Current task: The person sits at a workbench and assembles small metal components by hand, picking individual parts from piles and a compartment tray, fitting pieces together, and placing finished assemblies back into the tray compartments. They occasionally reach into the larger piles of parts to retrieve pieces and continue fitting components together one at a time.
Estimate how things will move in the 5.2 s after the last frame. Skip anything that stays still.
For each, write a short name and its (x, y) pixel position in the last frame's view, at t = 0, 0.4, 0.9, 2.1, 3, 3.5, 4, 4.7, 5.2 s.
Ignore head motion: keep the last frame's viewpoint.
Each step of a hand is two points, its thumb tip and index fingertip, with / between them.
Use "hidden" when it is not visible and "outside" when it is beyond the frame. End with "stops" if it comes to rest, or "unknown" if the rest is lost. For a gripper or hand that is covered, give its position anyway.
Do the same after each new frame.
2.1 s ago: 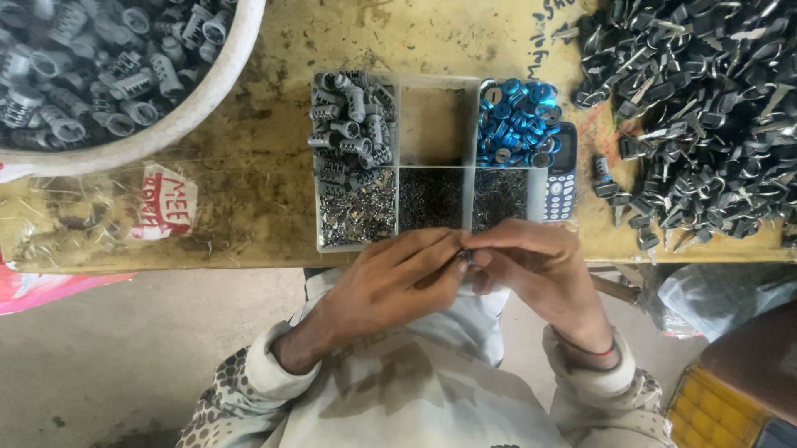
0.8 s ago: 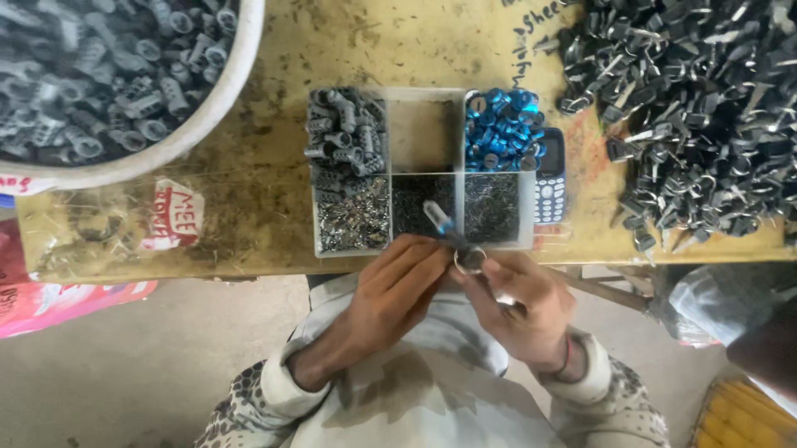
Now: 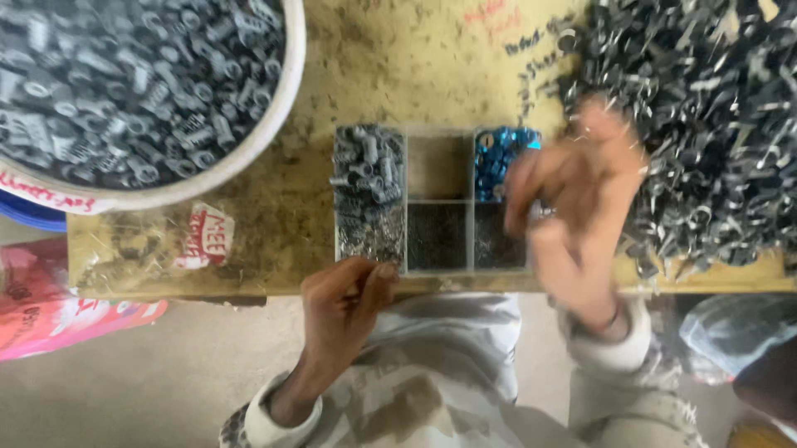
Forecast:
left hand: (386, 272)/(389, 281) (381, 263)/(384, 249) (380, 266)/(379, 256) (436, 267)/(452, 257) (443, 276)/(452, 258) (445, 287)/(448, 267) (445, 292)/(453, 275) (450, 303)/(455, 292) (433, 289)/(442, 281)
right hand: (479, 244)/(495, 209) (456, 260)/(453, 244) (454, 248)/(452, 238) (468, 263)/(453, 264) (464, 268)/(448, 269) (469, 262)/(448, 261) (466, 285)/(449, 286) (475, 297)/(489, 267) (650, 246)/(753, 253)

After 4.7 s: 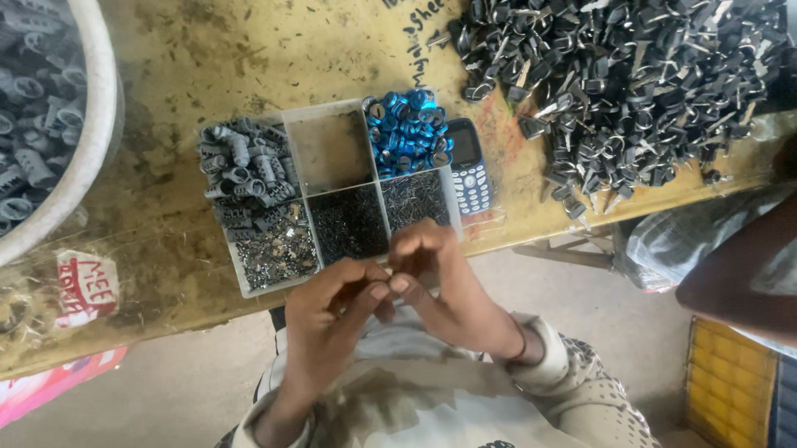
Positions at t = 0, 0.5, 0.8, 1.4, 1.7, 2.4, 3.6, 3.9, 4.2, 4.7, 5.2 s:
left hand: (381, 287)/(383, 275) (362, 276)/(369, 266) (356, 271)/(363, 261) (366, 286)/(377, 280) (356, 264)/(363, 260) (383, 257)/(388, 249) (352, 291)/(359, 284) (364, 300)/(367, 290) (340, 298)/(343, 287) (354, 279)/(350, 280) (357, 284)/(350, 289)
right hand: (397, 278)/(405, 243) (570, 183)/(664, 169) (529, 120)/(624, 95) (382, 277)/(376, 257) (423, 229)/(426, 220) (415, 260)/(412, 243) (336, 184)/(329, 172) (272, 206)/(262, 161) (362, 263)/(331, 239) (398, 258)/(362, 250) (398, 260)/(365, 260)

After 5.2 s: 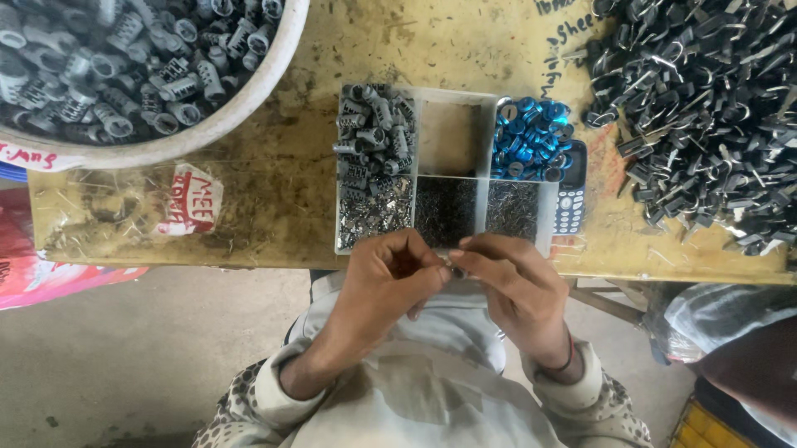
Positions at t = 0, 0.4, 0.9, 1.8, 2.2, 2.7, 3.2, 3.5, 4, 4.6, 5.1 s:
grey lock cylinder with blue cap: (455, 266) (466, 269) (469, 273) (473, 280) (477, 287) (456, 266) (456, 266) (455, 268) (483, 280) (550, 230) (601, 191)
black-headed keys on a ring: hidden hidden hidden hidden hidden hidden (678, 188) (707, 249) (536, 287) (461, 272) (620, 214)
left hand: (442, 274)/(434, 277) (458, 285)/(456, 260) (455, 282)/(461, 270) (467, 292)/(477, 263) (472, 296)/(475, 273) (454, 277)/(457, 254) (453, 274)/(460, 252) (456, 279)/(462, 255) (472, 287)/(484, 264) (479, 325)/(485, 303) (386, 238)/(379, 226)
right hand: (484, 263)/(462, 254) (468, 274)/(476, 243) (563, 189)/(562, 176) (483, 284)/(485, 253) (546, 284)/(535, 260) (642, 195)/(637, 178) (680, 196)/(686, 184) (728, 225)/(700, 225) (549, 288)/(547, 266) (495, 313)/(487, 269) (610, 212)/(618, 197)

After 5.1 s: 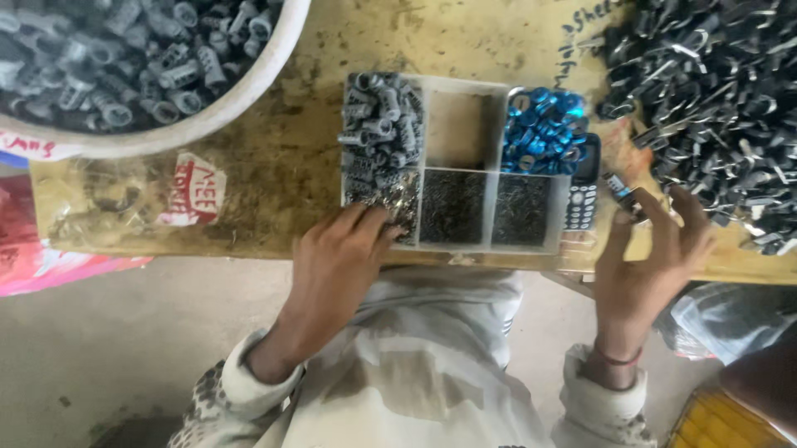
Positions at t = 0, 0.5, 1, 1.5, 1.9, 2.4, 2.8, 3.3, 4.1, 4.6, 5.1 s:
left hand: (391, 231)/(385, 219) (393, 234)/(382, 228) (462, 265)/(471, 254) (461, 254)/(468, 240) (465, 258)/(469, 242) (465, 270)/(474, 257) (453, 249)/(459, 241) (463, 257)/(468, 249) (466, 270)/(469, 266) (456, 272)/(463, 269) (441, 287)/(449, 274)
right hand: (624, 208)/(632, 192) (461, 225)/(464, 216) (498, 250)/(483, 256) (489, 249)/(473, 250) (485, 256)/(477, 254) (485, 260)/(484, 237) (519, 234)/(524, 219) (544, 235)/(543, 220) (476, 271)/(491, 260) (474, 272)/(480, 266) (460, 287)/(464, 277)

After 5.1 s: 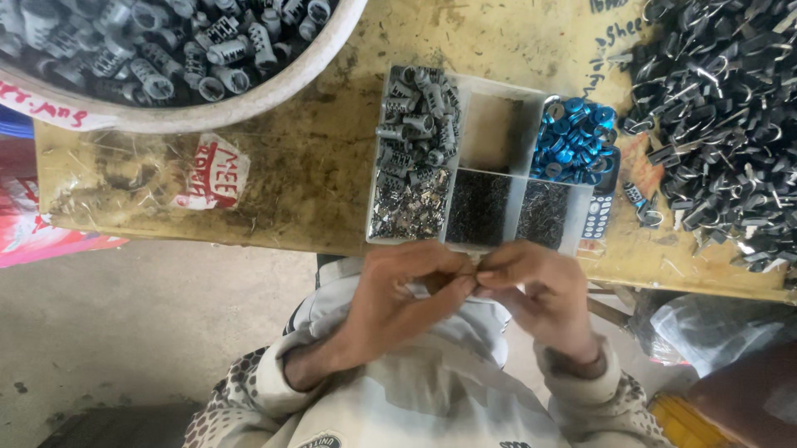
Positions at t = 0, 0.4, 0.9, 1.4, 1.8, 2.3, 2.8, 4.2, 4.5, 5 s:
grey lock cylinder with blue cap: (634, 195) (634, 195) (634, 195) (634, 195) (634, 195) hidden hidden (630, 211) (639, 220) (644, 222)
black-headed keys on a ring: (649, 218) (649, 218) (649, 218) (649, 218) (649, 218) (649, 218) (649, 218) (646, 233) (661, 239) (638, 245)
grey lock cylinder with blue cap: hidden hidden (480, 264) (474, 268) (477, 273) hidden hidden (484, 270) (498, 268) (500, 262)
left hand: (463, 288)/(472, 275) (456, 297)/(462, 292) (467, 276)/(464, 273) (465, 270)/(456, 270) (472, 295)/(483, 276) (479, 278)/(495, 270) (473, 275)/(481, 272) (483, 278)/(495, 255) (487, 277)/(502, 256) (492, 271)/(507, 249)
right hand: (478, 288)/(486, 278) (449, 185)/(449, 163) (478, 279)/(485, 252) (499, 277)/(484, 261) (548, 226)/(542, 203) (552, 151)/(570, 128) (556, 146)/(568, 136) (639, 239)/(646, 214) (643, 239)/(662, 207) (648, 255)/(647, 228)

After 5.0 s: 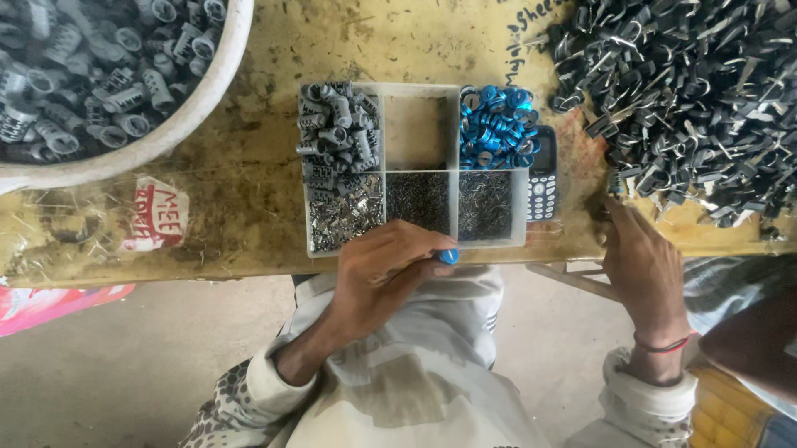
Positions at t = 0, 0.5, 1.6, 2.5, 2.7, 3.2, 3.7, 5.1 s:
grey lock cylinder with blue cap: (603, 194) (609, 196) (468, 218) hidden hidden hidden hidden hidden
black-headed keys on a ring: (601, 218) (609, 216) (496, 248) hidden hidden hidden hidden hidden
grey lock cylinder with blue cap: (446, 256) (434, 269) (452, 265) hidden hidden hidden hidden hidden
left hand: (442, 266)/(449, 242) (437, 279)/(440, 254) (445, 274)/(447, 250) (406, 290)/(393, 296) (366, 240)/(358, 238) (358, 238)/(350, 227) (403, 246)/(404, 233) (418, 254)/(419, 243)
right hand: (613, 226)/(607, 199) (625, 223)/(633, 191) (483, 265)/(533, 250) (470, 266)/(482, 215) (489, 194)/(491, 190) (428, 229)/(433, 222) (458, 224)/(451, 225) (496, 222)/(499, 211)

